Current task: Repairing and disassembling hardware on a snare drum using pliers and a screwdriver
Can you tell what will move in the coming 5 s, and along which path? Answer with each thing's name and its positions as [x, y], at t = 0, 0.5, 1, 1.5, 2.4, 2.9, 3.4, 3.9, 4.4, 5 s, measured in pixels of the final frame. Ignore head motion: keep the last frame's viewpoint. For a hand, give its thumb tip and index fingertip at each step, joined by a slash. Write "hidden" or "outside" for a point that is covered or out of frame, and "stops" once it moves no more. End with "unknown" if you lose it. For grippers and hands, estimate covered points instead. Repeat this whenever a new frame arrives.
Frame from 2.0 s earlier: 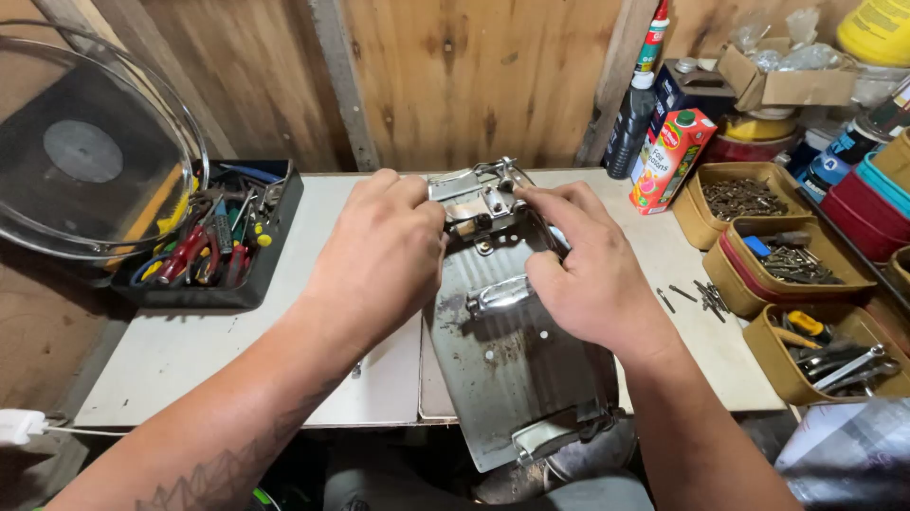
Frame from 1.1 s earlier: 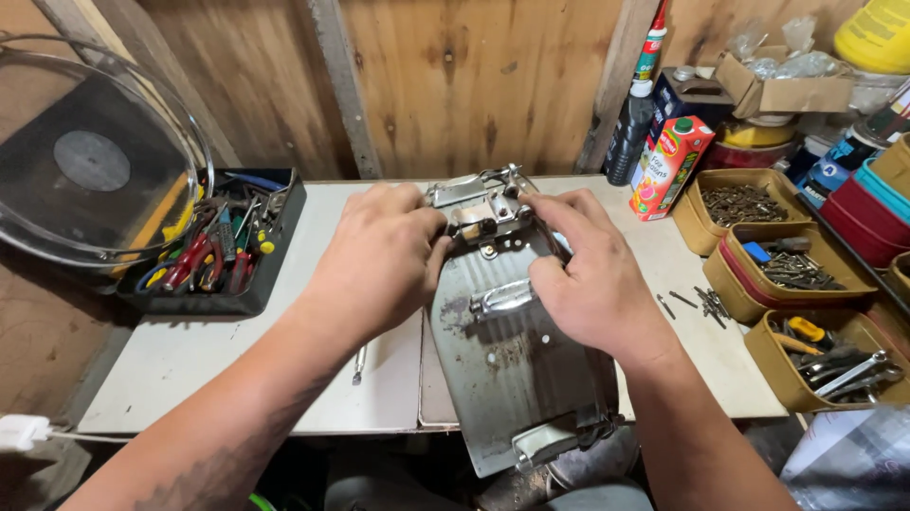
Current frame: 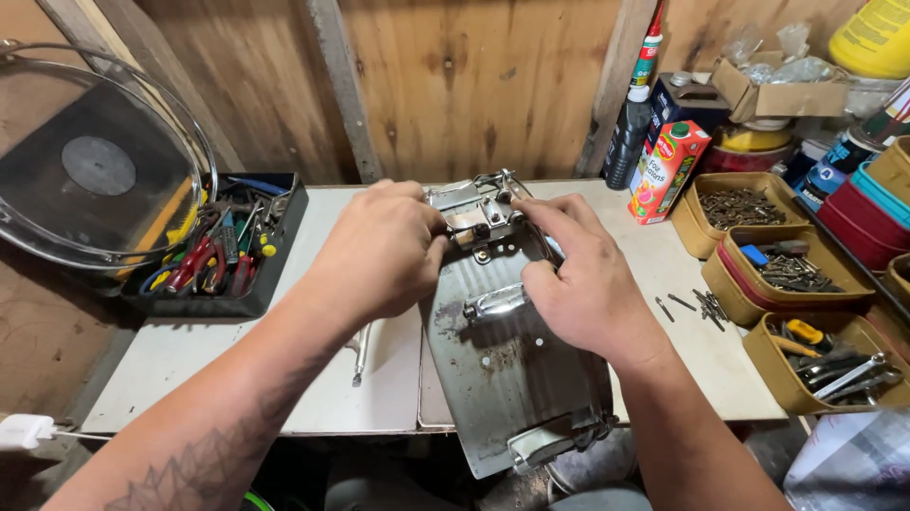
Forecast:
stubby orange and black screwdriver: hidden hidden hidden hidden [447, 227] [456, 225] [465, 222] [465, 226] hidden hidden
left hand: [440, 240]/[435, 246] [443, 235]/[430, 245] [444, 243]/[427, 248] [446, 241]/[431, 249] [447, 234]/[431, 250] [451, 236]/[436, 247] [463, 233]/[444, 245] [463, 228]/[442, 247] [455, 234]/[436, 251] [443, 242]/[426, 259]
right hand: [546, 267]/[510, 205] [551, 265]/[515, 202] [550, 267]/[514, 204] [553, 265]/[520, 202] [550, 265]/[518, 202] [555, 265]/[526, 202] [567, 264]/[538, 200] [566, 267]/[537, 204] [556, 270]/[527, 208] [553, 271]/[522, 206]

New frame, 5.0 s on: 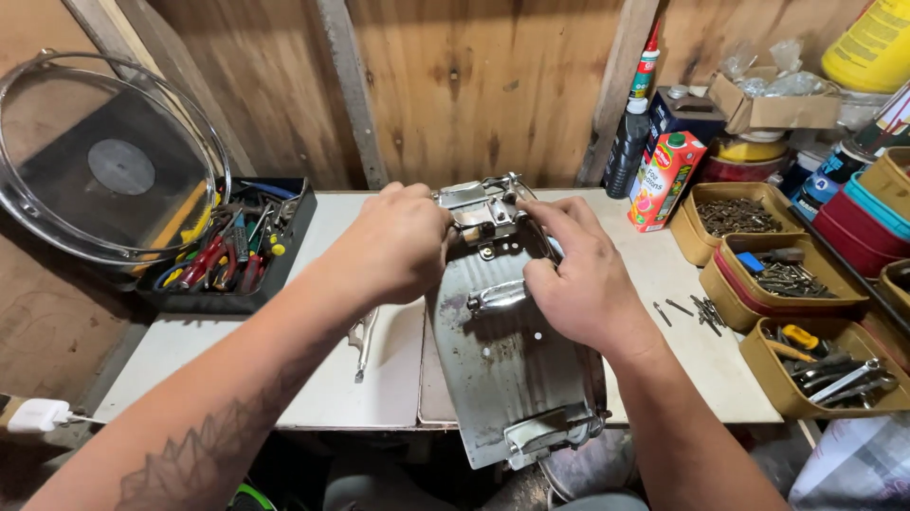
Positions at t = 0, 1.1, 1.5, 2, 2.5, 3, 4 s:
gray metal snare drum shell: [512, 332] [508, 308] [506, 291] [508, 287] [510, 280] stops
silver locking pliers: [364, 334] [364, 334] [364, 334] [345, 314] [345, 331] [234, 221] hidden
left hand: [444, 238]/[428, 254] [220, 269]/[209, 275] [237, 270]/[206, 266] [397, 352]/[360, 315] [342, 367]/[341, 336] [261, 244]/[243, 226] [166, 215]/[177, 221]
right hand: [547, 265]/[519, 204] [560, 250]/[532, 194] [571, 251]/[542, 200] [579, 255]/[551, 202] [583, 254]/[557, 200] [585, 253]/[560, 200] [576, 243]/[548, 191]

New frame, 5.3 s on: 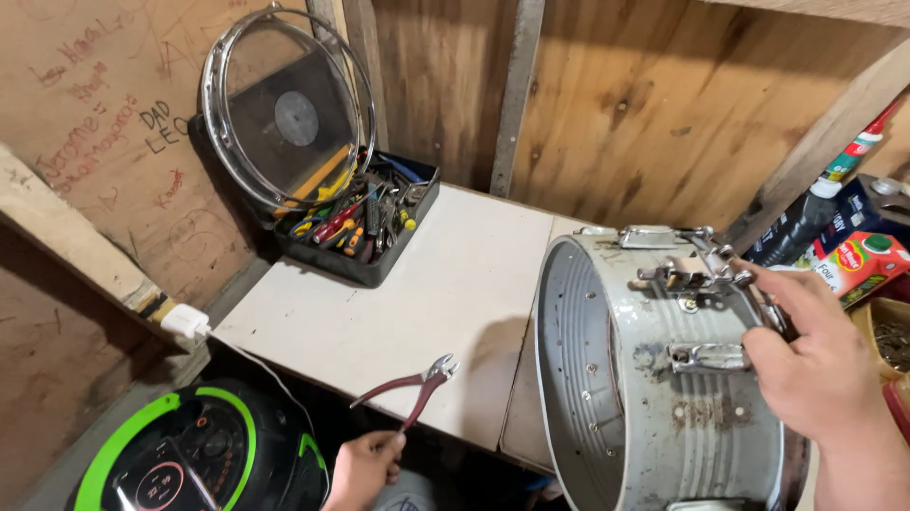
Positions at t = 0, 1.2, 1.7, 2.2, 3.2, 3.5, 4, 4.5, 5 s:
gray metal snare drum shell: [665, 369] hidden hidden hidden [669, 392] stops
maroon-handled pliers: [422, 385] [412, 461] [417, 390] [420, 297] [616, 184] [619, 180] [631, 180] [652, 178] [684, 173]
left hand: [400, 437]/[403, 440] [407, 430]/[426, 444] [426, 415]/[434, 398] [437, 332]/[436, 298] [658, 142]/[630, 115] [656, 132]/[634, 141] [679, 129]/[633, 119] [688, 181]/[665, 116] [726, 210]/[711, 114]

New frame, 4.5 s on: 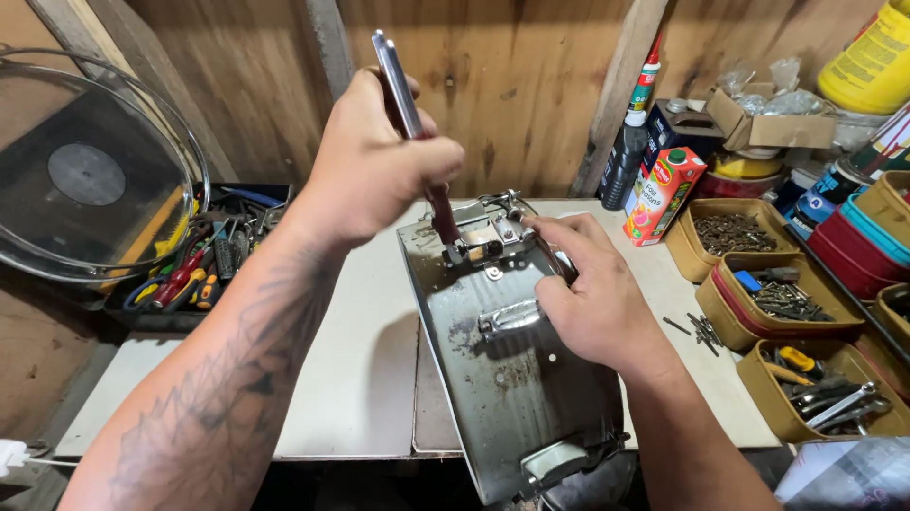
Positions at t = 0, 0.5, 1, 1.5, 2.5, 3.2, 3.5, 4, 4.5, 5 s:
gray metal snare drum shell: [513, 351] [518, 348] [532, 347] [522, 346] [517, 349] [526, 355] [510, 353] [512, 350] [526, 364] [507, 365]
maroon-handled pliers: [424, 159] [438, 150] [486, 284] [400, 162] [433, 163] [460, 277] [400, 159] [398, 157] [452, 327] [397, 179]
left hand: [450, 156]/[418, 94] [484, 177]/[443, 86] [507, 272]/[490, 199] [434, 156]/[374, 84] [437, 101]/[421, 95] [520, 288]/[471, 199] [397, 85]/[394, 92] [407, 122]/[386, 72] [490, 323]/[446, 243] [403, 114]/[399, 127]
right hand: [558, 280]/[525, 220] [562, 277]/[531, 217] [562, 270]/[539, 211] [563, 274]/[536, 215] [558, 274]/[529, 217] [554, 276]/[521, 217] [547, 277]/[518, 219] [549, 275]/[521, 219] [545, 288]/[509, 226] [538, 294]/[509, 233]

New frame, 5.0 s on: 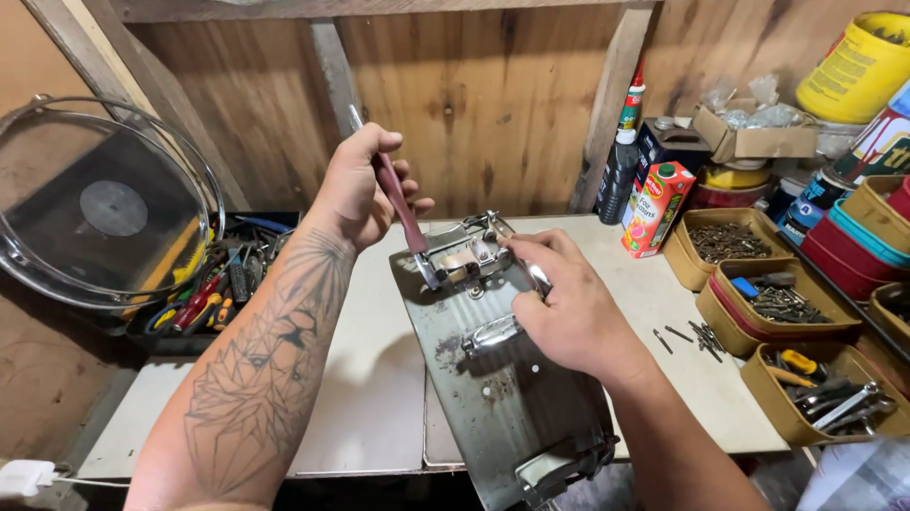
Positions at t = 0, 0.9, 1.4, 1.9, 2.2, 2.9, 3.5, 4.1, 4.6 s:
gray metal snare drum shell: [505, 366] [526, 358] [512, 361] [519, 359] [529, 356] [517, 361] [533, 348] [523, 354] [534, 353]
maroon-handled pliers: [398, 199] [488, 372] [408, 191] [407, 174] [488, 351] [411, 195] [493, 335] [422, 184] [450, 193]
left hand: [402, 140]/[398, 152] [523, 372]/[505, 331] [415, 130]/[397, 134] [440, 191]/[411, 118] [535, 375]/[534, 387] [416, 135]/[401, 139] [551, 368]/[541, 355] [433, 119]/[415, 123] [474, 221]/[471, 153]
right hand: [531, 299]/[502, 244] [545, 291]/[510, 238] [542, 297]/[509, 244] [542, 288]/[509, 238] [542, 287]/[511, 236] [549, 295]/[515, 242] [551, 284]/[515, 233] [563, 289]/[527, 236] [560, 284]/[525, 233]

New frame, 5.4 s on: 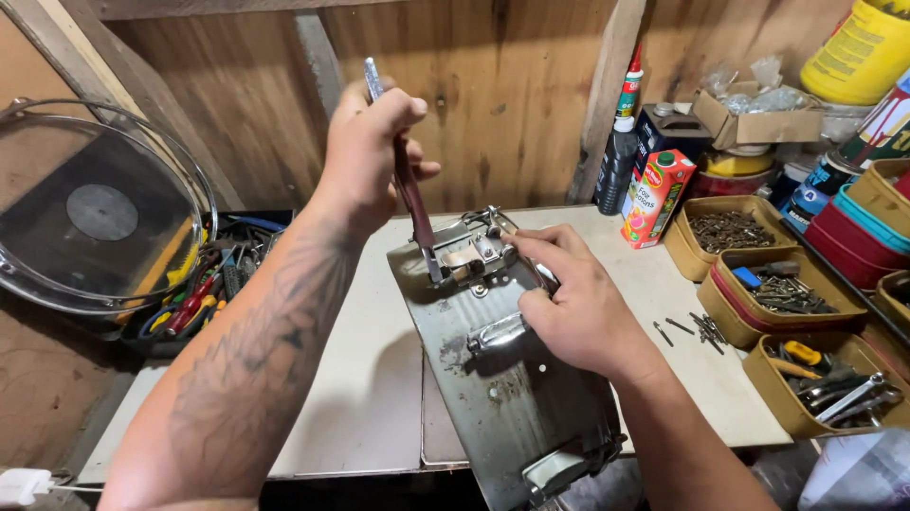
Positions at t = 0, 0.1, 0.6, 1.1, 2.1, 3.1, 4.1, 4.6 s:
maroon-handled pliers: [409, 182] [408, 187] [438, 263] [402, 220] [478, 366] [404, 166] [423, 185] [438, 215]
left hand: [415, 109]/[393, 88] [410, 114]/[400, 117] [476, 280]/[454, 240] [467, 245]/[414, 166] [538, 420]/[533, 393] [426, 151]/[394, 89] [429, 121]/[415, 136] [454, 200]/[450, 175]
right hand: [541, 295]/[505, 241] [541, 296]/[504, 240] [541, 287]/[502, 232] [539, 292]/[503, 237] [535, 290]/[499, 239] [554, 289]/[519, 236] [565, 295]/[529, 239] [550, 297]/[513, 242]

